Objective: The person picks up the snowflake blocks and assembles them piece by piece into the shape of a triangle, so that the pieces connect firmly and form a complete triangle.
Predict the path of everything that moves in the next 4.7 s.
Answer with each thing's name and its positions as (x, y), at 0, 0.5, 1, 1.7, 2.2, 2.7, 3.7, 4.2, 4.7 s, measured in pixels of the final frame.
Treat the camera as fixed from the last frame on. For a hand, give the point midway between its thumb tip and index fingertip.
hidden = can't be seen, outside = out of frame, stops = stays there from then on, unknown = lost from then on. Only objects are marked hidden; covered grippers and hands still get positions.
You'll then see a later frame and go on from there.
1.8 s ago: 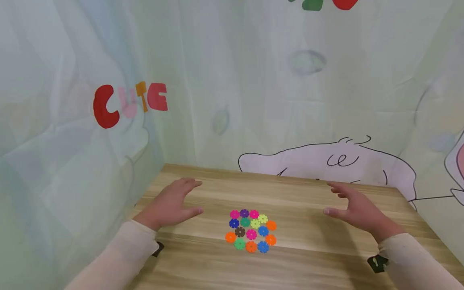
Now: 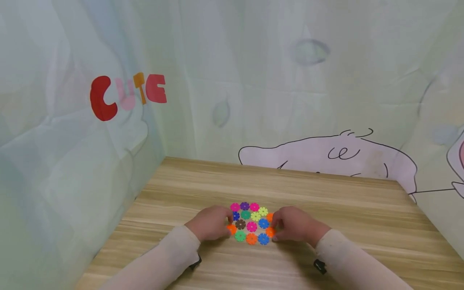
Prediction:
orange snowflake block: (232, 230) (233, 229) (233, 229) (235, 205) (235, 203) (238, 205) (240, 210) stops
orange snowflake block: (270, 232) (270, 231) (272, 231) (265, 210) (261, 207) (255, 208) (253, 211) stops
left hand: (221, 228) (221, 229) (221, 228) (225, 204) (225, 202) (229, 204) (231, 208) (230, 212) (230, 215)
right hand: (263, 233) (262, 232) (263, 231) (254, 210) (251, 207) (244, 208) (242, 212) stops

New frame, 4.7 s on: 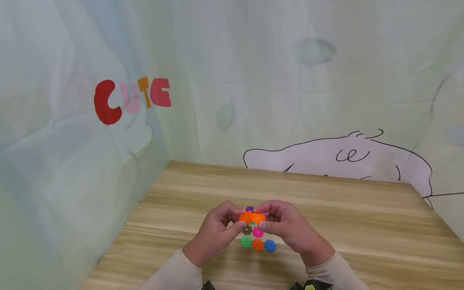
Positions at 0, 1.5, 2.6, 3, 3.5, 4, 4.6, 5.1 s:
orange snowflake block: (246, 217) (241, 210) (239, 208) (239, 207) (240, 209) stops
orange snowflake block: (257, 217) (252, 211) (250, 209) (250, 208) (250, 210) stops
blue snowflake block: (270, 246) (268, 245) (271, 236) (266, 212) (263, 207) (262, 210) stops
left hand: (234, 220) (235, 209) (233, 207) (232, 206) (233, 208) (234, 210) stops
right hand: (247, 218) (256, 241) (258, 238) (254, 210) (253, 206) (252, 209) stops

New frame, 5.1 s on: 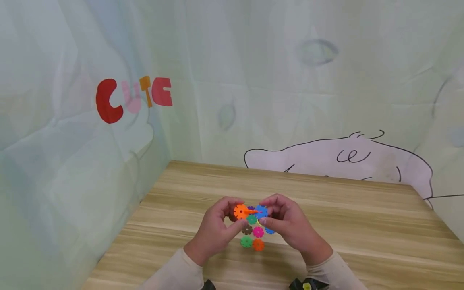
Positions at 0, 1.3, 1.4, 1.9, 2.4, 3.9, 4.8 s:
orange snowflake block: (241, 212) (239, 210) (239, 210) (239, 210) (237, 208) (226, 217) (227, 220)
orange snowflake block: (252, 212) (249, 210) (249, 210) (249, 210) (247, 208) (237, 214) (238, 217)
blue snowflake block: (261, 213) (259, 210) (260, 210) (259, 210) (258, 208) (247, 215) (248, 218)
orange snowflake block: hidden (279, 226) (280, 227) (281, 228) (276, 206) (259, 214) (259, 217)
right hand: (250, 212) (269, 225) (270, 227) (272, 228) (264, 205) (248, 212) (247, 216)

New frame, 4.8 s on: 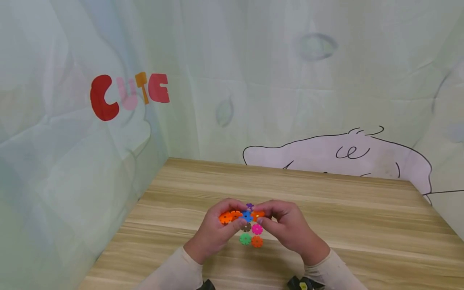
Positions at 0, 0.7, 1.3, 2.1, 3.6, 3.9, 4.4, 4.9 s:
orange snowflake block: (225, 218) (227, 220) (223, 213) (225, 215) (223, 213) (224, 215) (224, 214) (223, 195)
orange snowflake block: (236, 215) (238, 217) (233, 210) (235, 213) (233, 211) (234, 212) (234, 212) (233, 199)
blue snowflake block: (247, 216) (248, 220) (242, 211) (246, 214) (243, 211) (243, 213) (243, 211) (242, 203)
orange snowflake block: (258, 215) (258, 217) (252, 209) (255, 213) (252, 211) (253, 211) (253, 211) (250, 207)
orange snowflake block: (257, 242) (257, 242) (257, 242) (259, 242) (263, 210) (264, 212) (263, 211) (259, 211)
left hand: (240, 213) (241, 216) (235, 208) (238, 211) (235, 209) (236, 211) (235, 207) (223, 196)
right hand: (246, 214) (244, 216) (248, 212) (248, 243) (252, 210) (252, 211) (251, 211) (248, 211)

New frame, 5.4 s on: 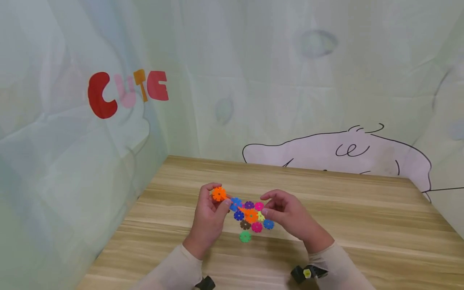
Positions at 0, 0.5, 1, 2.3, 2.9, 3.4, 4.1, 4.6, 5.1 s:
orange snowflake block: (219, 194) (224, 193) (228, 192) (237, 196) (246, 203) stops
orange snowflake block: (228, 198) (231, 200) (232, 201) (238, 205) (246, 213) stops
blue snowflake block: (236, 205) (238, 208) (236, 211) (240, 215) (247, 223) stops
orange snowflake block: (244, 210) (243, 216) (239, 221) (237, 226) (242, 231) stops
orange snowflake block: (251, 216) (249, 223) (241, 229) (236, 235) (241, 239) stops
blue snowflake block: (268, 224) (268, 223) (271, 229) (263, 212) (260, 205) stops
left hand: (217, 192) (221, 192) (223, 190) (231, 196) (239, 203) stops
right hand: (252, 205) (258, 223) (262, 230) (252, 209) (251, 203) (250, 202) stops

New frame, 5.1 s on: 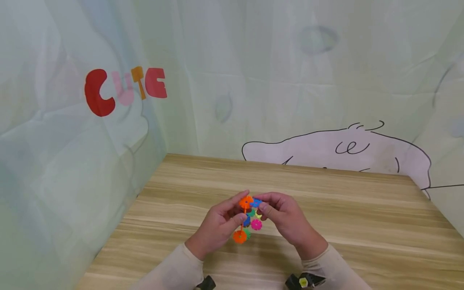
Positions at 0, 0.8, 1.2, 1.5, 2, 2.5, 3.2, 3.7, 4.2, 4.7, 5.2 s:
orange snowflake block: (246, 202) (236, 194) (236, 194) (237, 194) (236, 193) (235, 193) (236, 194) (240, 197) (241, 199) (241, 199) (235, 208)
orange snowflake block: (245, 212) (236, 202) (236, 203) (237, 203) (236, 202) (235, 202) (236, 203) (240, 207) (241, 208) (241, 208) hidden
blue snowflake block: (246, 221) (238, 213) (238, 213) (239, 213) (239, 214) (238, 213) (239, 214) (241, 218) (242, 219) (242, 219) (244, 226)
orange snowflake block: (241, 229) (233, 223) (233, 224) (233, 225) (233, 224) (233, 224) (233, 224) (237, 227) (238, 229) (238, 229) (246, 236)
orange snowflake block: (240, 237) (232, 231) (233, 232) (232, 233) (232, 232) (232, 232) (233, 233) (235, 236) (236, 237) (237, 238) (249, 245)
blue snowflake block: (257, 203) (247, 194) (248, 195) (247, 195) (247, 194) (247, 194) (248, 195) (251, 199) (251, 200) (251, 202) (246, 204)
green snowflake block: (248, 233) (248, 233) (246, 235) (253, 240) (256, 243) (256, 231) (260, 197) (261, 199) (262, 200) (262, 201) (256, 203)
left hand: (240, 202) (229, 193) (230, 193) (230, 193) (229, 193) (229, 192) (230, 194) (234, 197) (235, 199) (235, 199) (236, 205)
right hand: (246, 201) (237, 225) (238, 238) (242, 239) (248, 242) (247, 228) (254, 196) (254, 199) (255, 200) (255, 201) (250, 203)

